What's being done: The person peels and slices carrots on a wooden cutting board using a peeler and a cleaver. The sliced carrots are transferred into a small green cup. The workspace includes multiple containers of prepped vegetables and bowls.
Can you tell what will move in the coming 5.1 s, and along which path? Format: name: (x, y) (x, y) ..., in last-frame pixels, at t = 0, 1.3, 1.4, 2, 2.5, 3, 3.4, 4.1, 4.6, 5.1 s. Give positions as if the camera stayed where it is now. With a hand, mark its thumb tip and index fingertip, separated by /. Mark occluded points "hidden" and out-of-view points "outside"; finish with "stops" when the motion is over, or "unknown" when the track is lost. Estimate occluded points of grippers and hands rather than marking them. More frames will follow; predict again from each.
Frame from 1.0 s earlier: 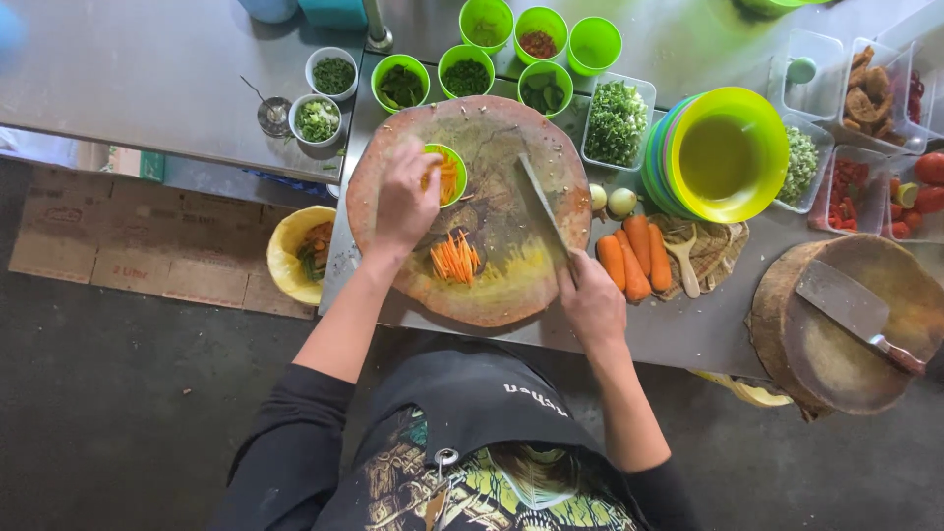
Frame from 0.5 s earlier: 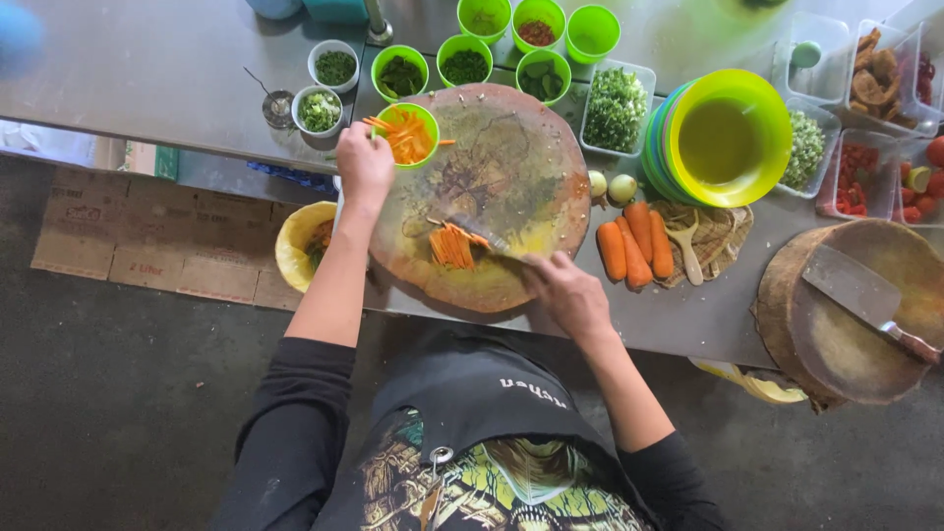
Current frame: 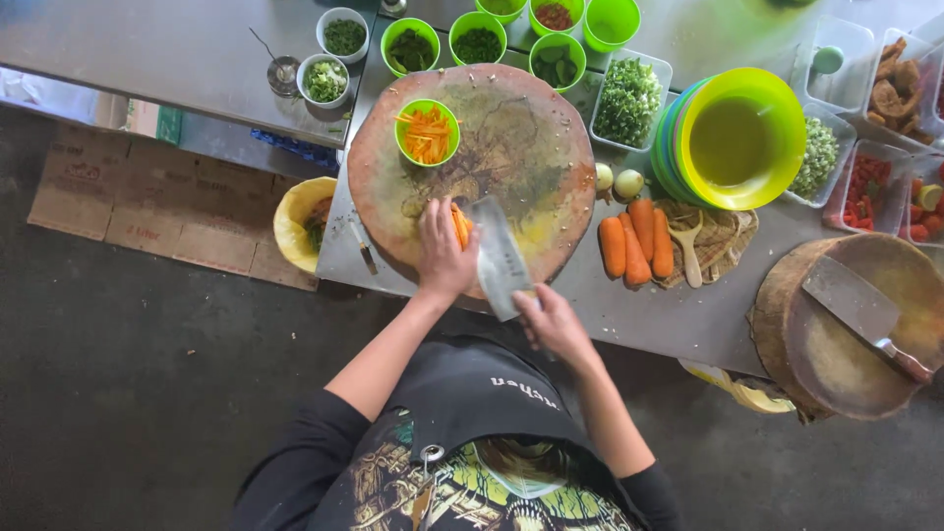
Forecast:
small green cup of carrot strips: (426, 133) (390, 109) (386, 104) (436, 140) (436, 140) (439, 145) (424, 5) (426, 14) stops
cleaver with metal handle: (500, 260) (489, 147) (468, 169) (534, 266) (483, 255) (536, 179) (515, 190) (536, 175) (536, 175) (544, 182)
thick whole carrot: (612, 246) (612, 246) (612, 246) (612, 246) (612, 246) (612, 246) (612, 246) (619, 253) (567, 269) (456, 259)
left hand: (478, 228)/(447, 198) (362, 108)/(361, 105) (358, 105)/(355, 103) (458, 242)/(451, 211) (456, 199)/(453, 163) (459, 179)/(434, 111) (446, 31)/outside (470, 168)/(471, 154) (539, 273)/(540, 231) (454, 259)/(451, 236)
right hand: (517, 296)/(521, 309) (532, 207)/(529, 180) (523, 215)/(515, 192) (542, 315)/(546, 321) (486, 303)/(489, 302) (538, 249)/(550, 234) (525, 252)/(538, 231) (603, 267)/(623, 249) (583, 270)/(578, 258) (543, 259)/(550, 233)

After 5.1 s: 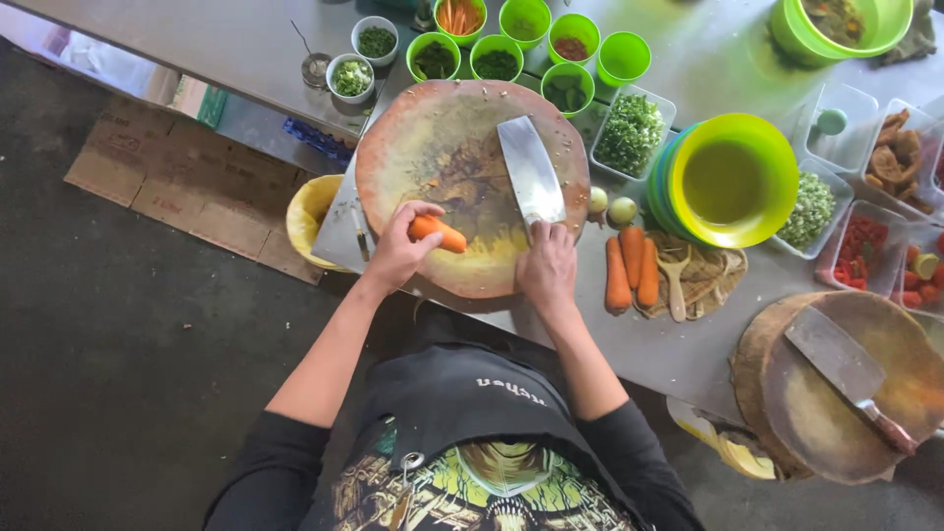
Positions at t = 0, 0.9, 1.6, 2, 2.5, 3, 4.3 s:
cleaver with metal handle: (533, 174) (460, 229) (501, 171) (497, 173) (491, 167) (480, 204) (450, 220)
thick whole carrot: (438, 235) (427, 212) stops
left hand: (438, 236)/(438, 214) (442, 234)/(447, 222) (444, 241)/(446, 231) stops
right hand: (525, 250)/(535, 225) (479, 290)/(491, 285) (510, 229)/(519, 205) (469, 231)/(471, 216) (485, 216)/(488, 198) (489, 254)/(503, 254) (469, 267)/(481, 261)

